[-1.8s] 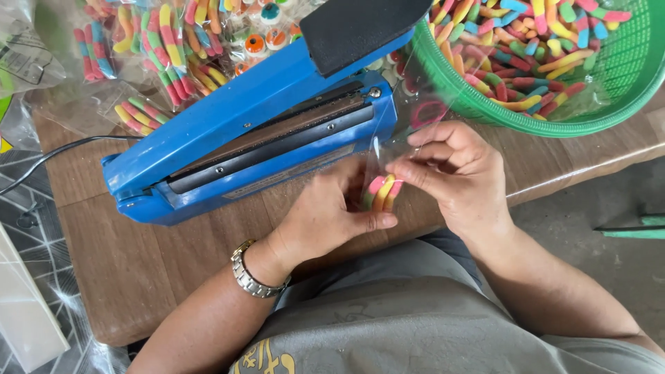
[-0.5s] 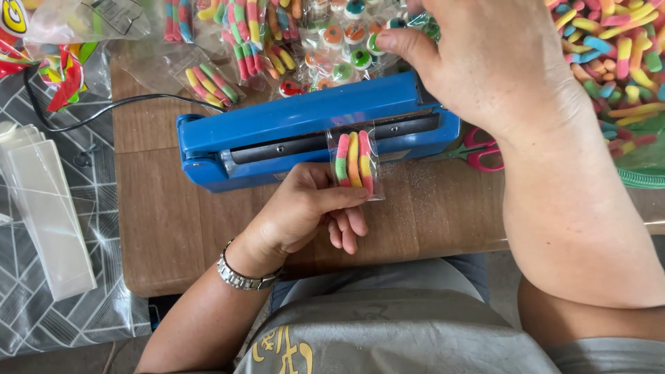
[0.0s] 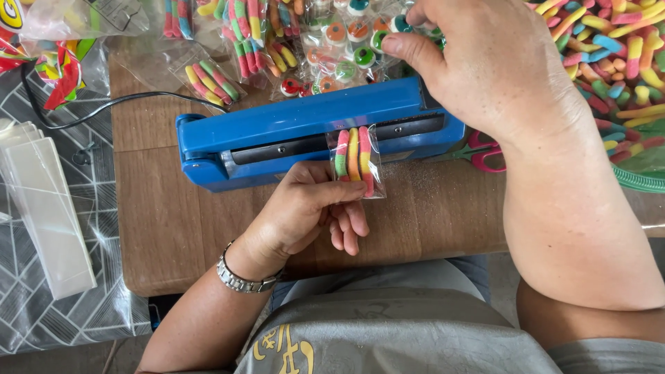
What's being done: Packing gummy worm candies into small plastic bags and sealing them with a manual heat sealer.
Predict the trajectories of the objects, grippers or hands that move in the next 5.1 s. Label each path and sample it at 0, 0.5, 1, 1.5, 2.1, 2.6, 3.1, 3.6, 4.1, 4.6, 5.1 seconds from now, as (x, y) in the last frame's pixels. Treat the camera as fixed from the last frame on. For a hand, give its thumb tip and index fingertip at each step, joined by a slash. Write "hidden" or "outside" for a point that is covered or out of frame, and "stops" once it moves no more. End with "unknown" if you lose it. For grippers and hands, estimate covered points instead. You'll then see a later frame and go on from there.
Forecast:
blue heat sealer with black-handled lever: (322, 118) (323, 120) (323, 126) (323, 125) (321, 126) (321, 126) (320, 127) (326, 123) (335, 110) (330, 105) (330, 105)
left hand: (365, 186)/(363, 216) (367, 184)/(360, 223) (375, 200)/(393, 196) (376, 198)/(376, 226) (373, 198)/(382, 210) (373, 199)/(379, 215) (373, 200)/(391, 197) (373, 200)/(382, 209) (372, 202)/(393, 190) (369, 195)/(376, 218) (365, 195)/(375, 218)
right hand: (391, 42)/(420, 20) (392, 48)/(406, 29) (399, 47)/(416, 51) (401, 45)/(419, 54) (402, 45)/(416, 52) (402, 46)/(419, 51) (404, 48)/(425, 53) (406, 42)/(425, 55) (469, 7)/(476, 37) (377, 206)/(375, 114) (353, 198)/(344, 122)

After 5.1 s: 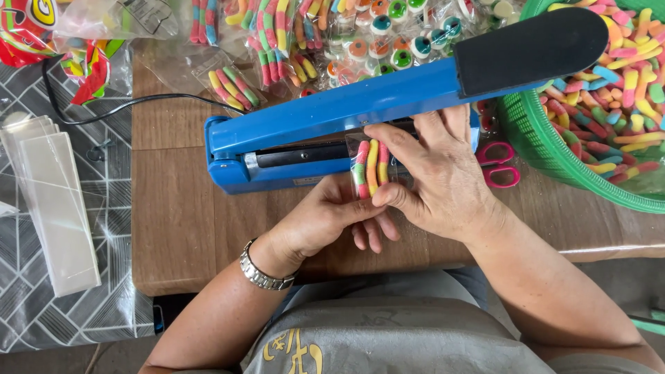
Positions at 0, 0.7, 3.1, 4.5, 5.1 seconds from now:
blue heat sealer with black-handled lever: (353, 114) (353, 114) (343, 129) (342, 135) (340, 134)
small clear bag of gummy worms: (372, 167) (371, 167) (381, 177) stops
left hand: (385, 200)/(392, 223) (387, 201)/(390, 220) (392, 204)/(400, 212) (393, 206)/(398, 210) (393, 206)/(397, 206)
right hand: (382, 200)/(370, 130) (387, 170)/(398, 144) (429, 45)/(445, 26) (420, 62)/(444, 74) (422, 62)/(445, 74)

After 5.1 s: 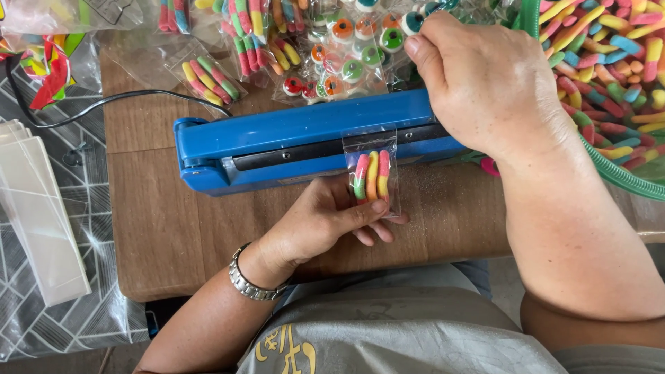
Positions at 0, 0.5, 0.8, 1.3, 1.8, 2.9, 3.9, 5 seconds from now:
blue heat sealer with black-handled lever: (327, 127) (326, 127) (325, 127) (326, 127) (332, 110) (338, 105) stops
right hand: (415, 42)/(441, 55) (415, 40)/(442, 54) (414, 40)/(442, 54) (417, 38)/(443, 54) (450, 16)/(505, 69) (339, 235)/(357, 124) (395, 145)/(422, 100) (399, 137)/(399, 138)

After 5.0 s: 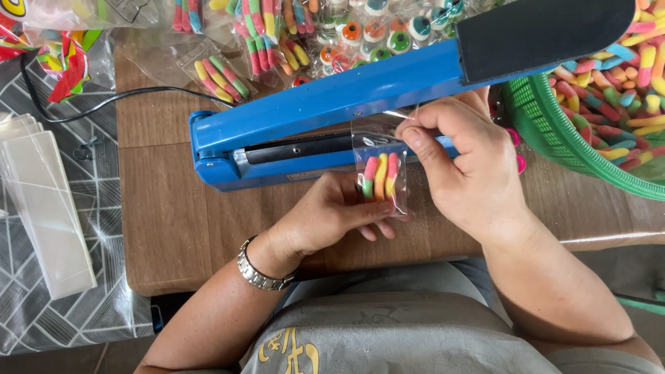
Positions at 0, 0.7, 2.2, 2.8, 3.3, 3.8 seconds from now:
small clear bag of gummy worms: (380, 177) (384, 233) (364, 222) stops
empty clear plastic sleeve: (382, 121) (426, 157) (402, 172) (395, 173) (337, 161) (368, 164)
left hand: (394, 208)/(400, 208) (406, 232)/(409, 223) (388, 184)/(395, 166) (380, 189)/(386, 170) (338, 173)/(347, 164) (371, 175)/(373, 163)
right hand: (406, 131)/(407, 132) (422, 167)/(426, 159) unknown

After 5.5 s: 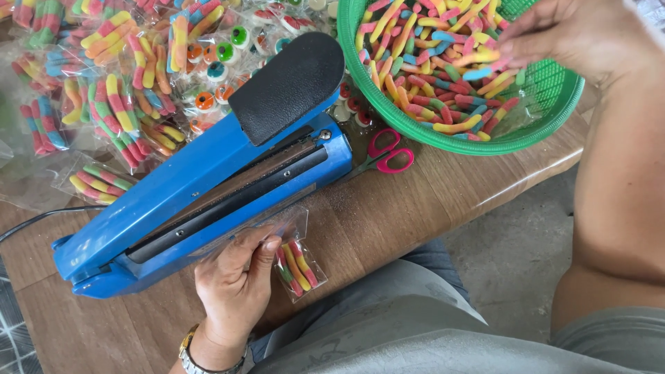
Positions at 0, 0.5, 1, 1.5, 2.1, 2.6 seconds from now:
empty clear plastic sleeve: (274, 226) (272, 226) (274, 224) (270, 217) (268, 226) (248, 238)
small bunch of gummy worms: (484, 60) (460, 85) (428, 118) (381, 165) (278, 213) (243, 240)
left hand: (276, 239)/(272, 228) (274, 240)/(268, 228) (275, 239)/(273, 225) (269, 232)/(273, 214) (280, 233)/(276, 219) (273, 239)/(267, 217)

